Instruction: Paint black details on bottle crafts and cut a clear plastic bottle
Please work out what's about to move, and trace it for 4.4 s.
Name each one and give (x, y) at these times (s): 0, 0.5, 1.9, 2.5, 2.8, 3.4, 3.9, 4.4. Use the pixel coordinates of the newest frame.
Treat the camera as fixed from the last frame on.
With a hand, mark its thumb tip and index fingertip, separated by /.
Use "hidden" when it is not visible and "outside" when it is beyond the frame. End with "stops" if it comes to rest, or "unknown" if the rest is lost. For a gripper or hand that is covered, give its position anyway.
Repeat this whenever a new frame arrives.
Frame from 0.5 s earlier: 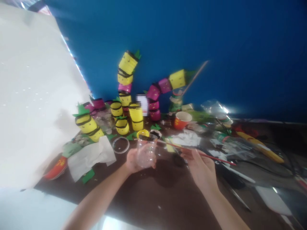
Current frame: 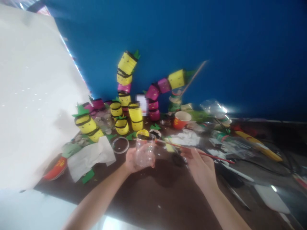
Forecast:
clear plastic bottle cup with black rim: (144, 151) (142, 151) (141, 145) (142, 145) (143, 145) (143, 145) (144, 145) (149, 146)
long red paintbrush: (191, 150) (188, 149) (175, 130) (177, 129) (179, 128) (179, 129) (183, 129) (194, 144)
left hand: (137, 147)/(155, 146) (134, 145)/(154, 145) (135, 142)/(149, 143) (136, 143)/(149, 142) (137, 142)/(149, 141) (137, 143)/(149, 142) (136, 143)/(148, 141) (144, 144)/(151, 143)
right hand: (192, 149)/(187, 149) (196, 148)/(190, 148) (166, 131)/(164, 134) (167, 129)/(166, 134) (170, 127)/(169, 135) (172, 124)/(173, 131) (179, 123)/(181, 129) (197, 141)/(197, 142)

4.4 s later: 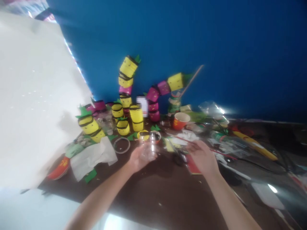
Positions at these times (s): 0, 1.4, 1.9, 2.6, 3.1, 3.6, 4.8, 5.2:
long red paintbrush: (193, 144) (193, 147) (196, 148) (195, 148) (193, 148) (193, 148) stops
right hand: (196, 141)/(196, 142) (195, 145)/(194, 147) (198, 147)/(197, 147) (197, 146)/(194, 146) (195, 147)/(191, 148) (197, 149)/(195, 146) (193, 151)/(189, 148) (192, 149)/(189, 147)

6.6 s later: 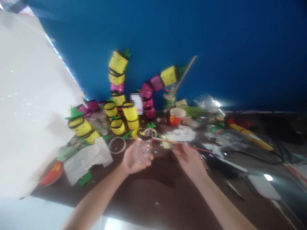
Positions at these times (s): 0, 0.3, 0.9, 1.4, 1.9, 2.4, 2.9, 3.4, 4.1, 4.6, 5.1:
clear plastic bottle cup with black rim: (142, 146) (142, 146) (138, 149) (138, 152) (136, 151) (136, 149) stops
long red paintbrush: (180, 144) (180, 144) (178, 149) (174, 149) (174, 147) (182, 150) (184, 149) (184, 149) (185, 149) (185, 149) (190, 149)
left hand: (137, 141)/(148, 143) (139, 141)/(146, 144) (137, 142)/(148, 152) (138, 143)/(147, 159) (137, 144)/(145, 157) (138, 142)/(145, 154) (138, 142)/(144, 153) stops
right hand: (184, 144)/(179, 146) (184, 142)/(180, 145) (182, 150)/(179, 148) (180, 149)/(176, 148) (181, 145)/(178, 146) (186, 151)/(184, 148) (185, 149)/(183, 146) (185, 149)/(183, 146) (184, 149)/(181, 147) (185, 149)/(183, 146) (186, 148)/(185, 146)

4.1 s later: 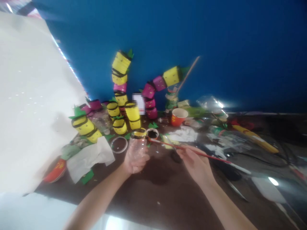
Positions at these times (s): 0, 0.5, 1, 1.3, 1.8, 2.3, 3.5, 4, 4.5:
left hand: (138, 140)/(145, 150) (138, 140)/(146, 151) (138, 140)/(147, 151) (138, 140)/(146, 151) (141, 141)/(148, 150) (140, 139)/(150, 148) (140, 139)/(147, 145) (138, 140)/(147, 142) (139, 139)/(148, 145)
right hand: (186, 149)/(183, 147) (187, 149)/(185, 146) (188, 148)/(187, 146) (187, 147)/(185, 145) (187, 149)/(185, 146) (187, 150)/(185, 148) (191, 147)/(187, 148) (187, 146)/(183, 148) (187, 144)/(182, 147)

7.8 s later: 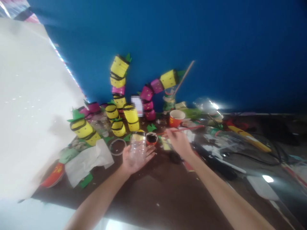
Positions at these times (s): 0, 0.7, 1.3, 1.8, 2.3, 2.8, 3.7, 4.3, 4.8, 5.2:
clear plastic bottle cup with black rim: (138, 148) (138, 146) (138, 145) (139, 146) (142, 145) (144, 145) stops
long red paintbrush: (177, 132) (176, 131) (173, 133) (178, 135) (195, 142) (200, 151) (198, 154) stops
left hand: (131, 144)/(146, 143) (132, 143)/(145, 143) (132, 142)/(144, 142) (133, 143)/(144, 143) (135, 142)/(146, 142) (136, 142)/(148, 142) (136, 144)/(148, 143) (138, 146)/(149, 142) stops
right hand: (166, 130)/(164, 136) (166, 129)/(164, 136) (168, 127)/(166, 135) (181, 129)/(178, 135) (194, 138)/(192, 139) (192, 147)/(192, 149) (191, 150)/(190, 150) stops

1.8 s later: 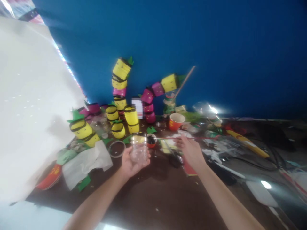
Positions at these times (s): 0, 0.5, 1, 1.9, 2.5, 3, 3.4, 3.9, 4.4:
clear plastic bottle cup with black rim: (139, 148) (142, 148) (144, 148) (144, 149) (145, 150) (144, 149) (145, 150) (143, 150) (142, 150)
long red paintbrush: (178, 139) (195, 146) (200, 156) (198, 158) (198, 158) (200, 158) (200, 159) (201, 159) (198, 158)
left hand: (133, 146)/(144, 146) (135, 144)/(146, 144) (135, 144)/(148, 144) (136, 146)/(148, 146) (138, 149)/(149, 145) (138, 148)/(148, 145) (138, 148)/(148, 145) (135, 146)/(149, 147) (133, 146)/(150, 150)
right hand: (181, 132)/(178, 138) (194, 142)/(191, 143) (192, 151)/(192, 153) (191, 154)/(190, 154) stops

